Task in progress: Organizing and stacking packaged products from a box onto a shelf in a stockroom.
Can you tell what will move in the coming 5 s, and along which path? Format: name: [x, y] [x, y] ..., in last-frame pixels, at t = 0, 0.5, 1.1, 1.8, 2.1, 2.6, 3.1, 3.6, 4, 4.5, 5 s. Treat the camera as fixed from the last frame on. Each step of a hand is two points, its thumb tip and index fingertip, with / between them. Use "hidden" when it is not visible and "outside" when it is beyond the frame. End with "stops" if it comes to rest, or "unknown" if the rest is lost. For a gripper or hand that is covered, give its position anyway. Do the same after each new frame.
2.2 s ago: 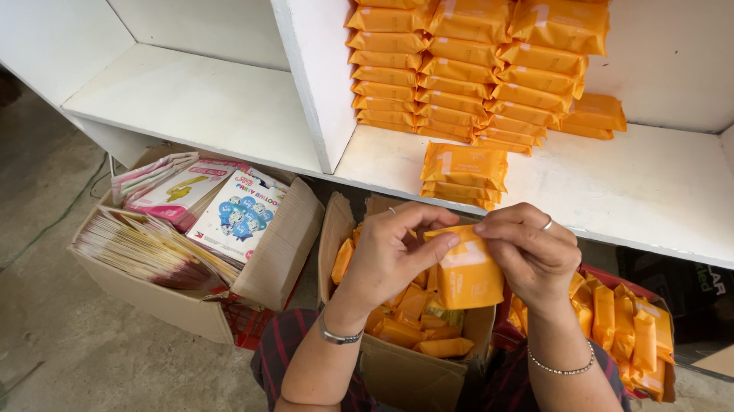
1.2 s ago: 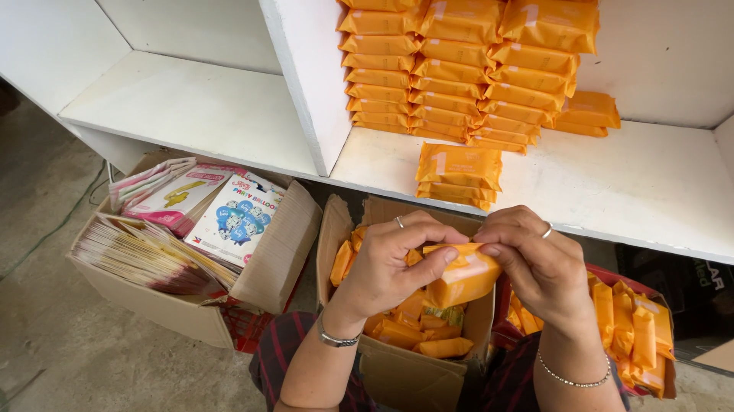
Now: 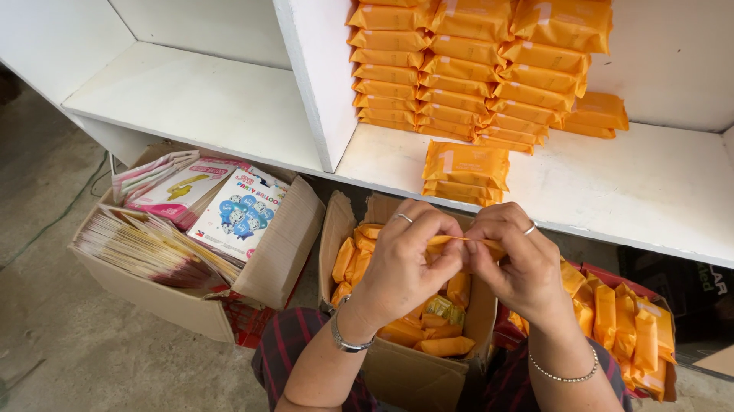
orange wipes packet: [463, 246] [475, 272] [458, 255] [462, 260] [465, 254] [453, 251] [462, 257] [467, 255] [474, 258] [466, 276] [464, 264]
left hand: [459, 245]/[452, 237] [451, 248]/[468, 242] [457, 232]/[456, 228] [454, 236]/[463, 226] [453, 240]/[456, 216] [432, 222]/[448, 199] [465, 236]/[461, 231] [457, 227]/[453, 222] [466, 227]/[463, 214] [456, 225]/[464, 213] [465, 230]/[472, 217]
right hand: [473, 236]/[476, 232] [487, 243]/[485, 243] [486, 237]/[478, 230] [492, 234]/[487, 227] [501, 224]/[498, 216] [482, 226]/[479, 217] [491, 222]/[491, 223] [510, 209]/[512, 215] [502, 211]/[508, 206] [491, 235]/[484, 226] [479, 225]/[480, 216]

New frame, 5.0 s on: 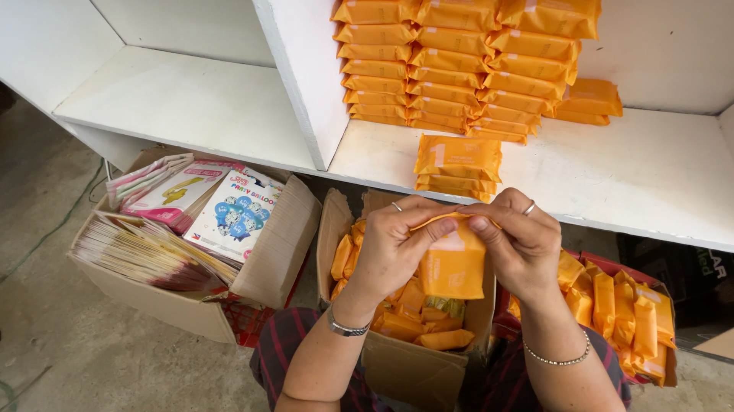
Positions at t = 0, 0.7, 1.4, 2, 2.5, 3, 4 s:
orange wipes packet: [453, 257] [406, 196] [455, 202] [458, 215] [458, 220] [454, 240] [464, 256]
left hand: [452, 224]/[459, 211] [347, 180]/[359, 156] [408, 186]/[412, 184] [406, 188]/[408, 188] [404, 188]/[405, 199] [468, 273]/[448, 204] [434, 204]/[453, 189]
right hand: [467, 218]/[467, 209] [458, 213]/[448, 202] [514, 180]/[510, 184] [522, 185]/[501, 190] [526, 184]/[510, 196] [481, 208]/[484, 212] [485, 201]/[475, 194]

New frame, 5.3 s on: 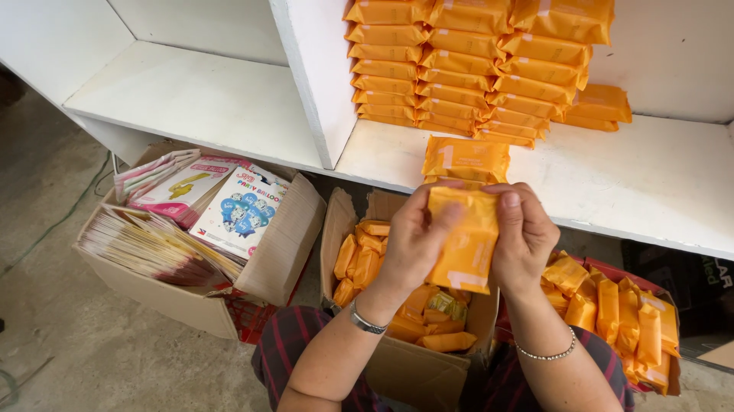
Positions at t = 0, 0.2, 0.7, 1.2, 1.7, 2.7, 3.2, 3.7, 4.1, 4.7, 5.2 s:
orange wipes packet: [464, 239] [460, 232] [457, 238] [470, 234] [455, 241] [459, 251] [459, 254] [453, 244] [456, 239] [453, 247] [454, 255]
left hand: [458, 205]/[467, 189] [461, 211]/[461, 202] [445, 200]/[465, 191] [467, 217]/[459, 194] [448, 196]/[454, 191] [453, 206]/[451, 199] [455, 213]/[451, 207] [454, 218]/[452, 205] [454, 220]/[449, 209] [456, 220]/[451, 217] [454, 223]/[449, 217]
right hand: [503, 195]/[485, 196] [483, 203]/[482, 194] [490, 209]/[484, 194] [507, 187]/[492, 189] [486, 199]/[471, 192] [475, 213]/[472, 200] [472, 214]/[468, 212] [474, 223]/[469, 204] [470, 212]/[471, 206] [480, 211]/[470, 206] [476, 216]/[461, 212]

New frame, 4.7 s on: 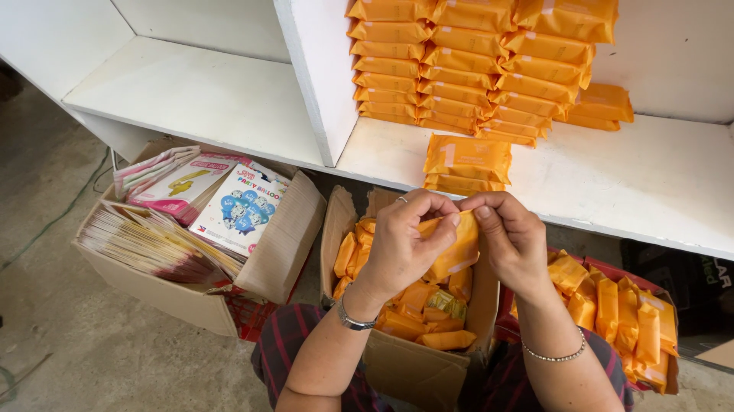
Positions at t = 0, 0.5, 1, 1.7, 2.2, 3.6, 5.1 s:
orange wipes packet: [453, 245] [453, 252] [452, 250] [451, 263] [459, 248] stops
left hand: [456, 218]/[451, 214] [454, 221]/[449, 214] [454, 217]/[448, 205] [441, 224]/[446, 222] [445, 224]/[445, 208] [453, 226]/[455, 215] [456, 220]/[452, 215]
right hand: [479, 208]/[469, 204] [475, 214]/[461, 210] [475, 209]/[467, 207] [472, 230]/[469, 216] [469, 228]/[469, 215] [470, 227]/[472, 221] [469, 224]/[470, 215]

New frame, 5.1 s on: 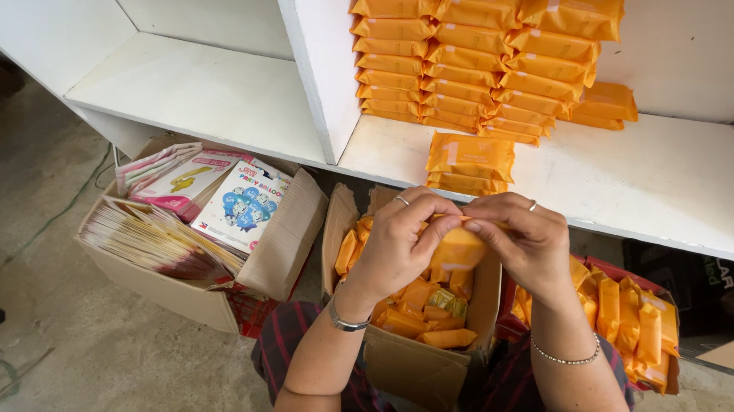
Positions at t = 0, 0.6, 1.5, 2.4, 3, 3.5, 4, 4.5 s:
orange wipes packet: [459, 245] [465, 243] [457, 236] [451, 241] [460, 195] [456, 187] [448, 201] [453, 213]
left hand: [458, 218]/[453, 213] [468, 221]/[452, 207] [438, 209]/[450, 199] [453, 211]/[455, 192] [431, 233]/[434, 200] [411, 181]/[408, 167] [400, 171]/[392, 182] [409, 181]/[403, 208]
right hand: [470, 221]/[472, 212] [493, 202]/[491, 199] [493, 210]/[482, 204] [468, 235]/[466, 205] [508, 170]/[496, 169] [509, 169]/[488, 167] [493, 177]/[478, 175] [512, 189]/[500, 193]

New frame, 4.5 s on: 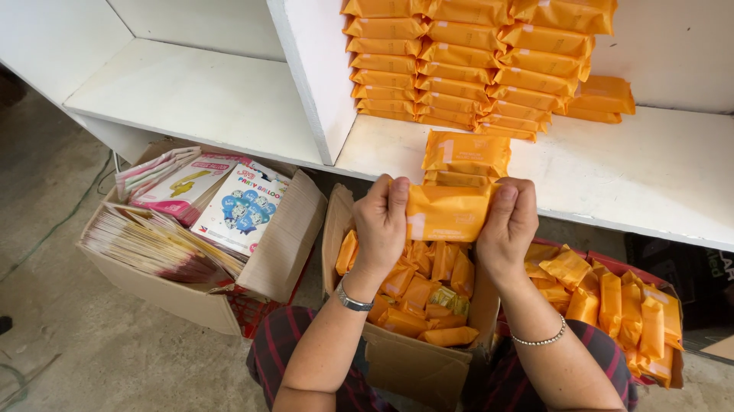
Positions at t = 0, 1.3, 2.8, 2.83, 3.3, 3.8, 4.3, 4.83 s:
orange wipes packet: [448, 213] [469, 230] [471, 191] [471, 188] [483, 151] [477, 145] [468, 148] [469, 144]
left hand: [404, 182]/[399, 209] [445, 236]/[432, 253] [419, 171]/[412, 188] [421, 167]/[414, 185] [419, 136]/[428, 148] [427, 148]/[421, 138] [422, 150]/[415, 141] [432, 157]/[431, 145]
right hand: [507, 188]/[495, 192] [510, 179]/[491, 193] [535, 161]/[524, 166] [538, 159]/[526, 164] [544, 130]/[538, 132] [528, 141]/[540, 136] [513, 147]/[521, 147] [513, 150]/[517, 143]

